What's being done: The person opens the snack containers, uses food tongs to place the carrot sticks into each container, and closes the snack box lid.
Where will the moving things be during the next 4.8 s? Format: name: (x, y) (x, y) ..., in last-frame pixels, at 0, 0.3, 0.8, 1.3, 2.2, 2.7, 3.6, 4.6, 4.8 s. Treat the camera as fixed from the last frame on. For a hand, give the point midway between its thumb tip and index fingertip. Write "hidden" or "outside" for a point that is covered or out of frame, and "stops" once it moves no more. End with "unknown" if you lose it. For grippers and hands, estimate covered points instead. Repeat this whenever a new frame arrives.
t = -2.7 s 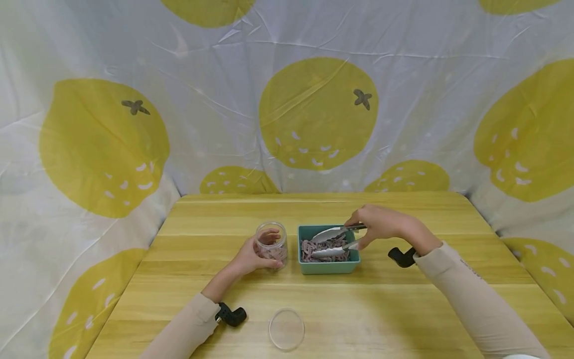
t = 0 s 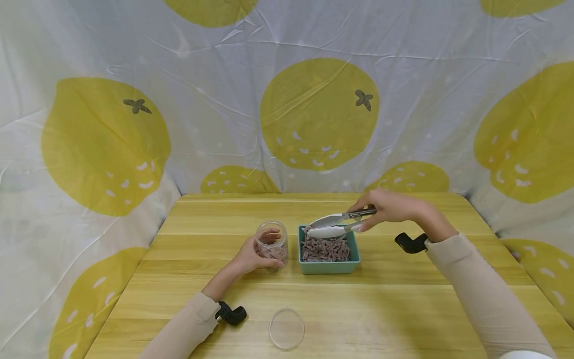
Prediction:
metal food tongs: (339, 222) (337, 216) (324, 209) (303, 210) (293, 218) (293, 218) (302, 218) (343, 237) (345, 237)
bunch of purplish snack sticks: (313, 228) (310, 225) (296, 219) (275, 221) (268, 231) (270, 234) hidden hidden hidden
right hand: (347, 223) (344, 217) (331, 209) (309, 209) (299, 217) (297, 218) (310, 217) (348, 232) (349, 234)

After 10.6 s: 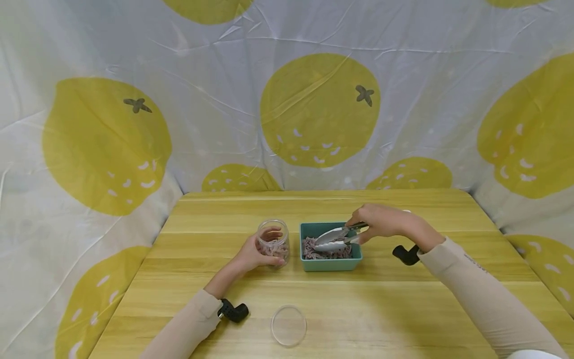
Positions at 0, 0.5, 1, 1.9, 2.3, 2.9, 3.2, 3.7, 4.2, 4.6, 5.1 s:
metal food tongs: (341, 237) (342, 230) (340, 216) (307, 207) (298, 214) (294, 217) (298, 217) (327, 220) (338, 237) (338, 240) (336, 242)
bunch of purplish snack sticks: (322, 245) (319, 238) (311, 224) (276, 216) (271, 224) (272, 243) hidden hidden hidden hidden hidden
right hand: (346, 236) (347, 229) (347, 217) (316, 207) (306, 214) (302, 218) (307, 217) (334, 219) (345, 232) (342, 238) (341, 241)

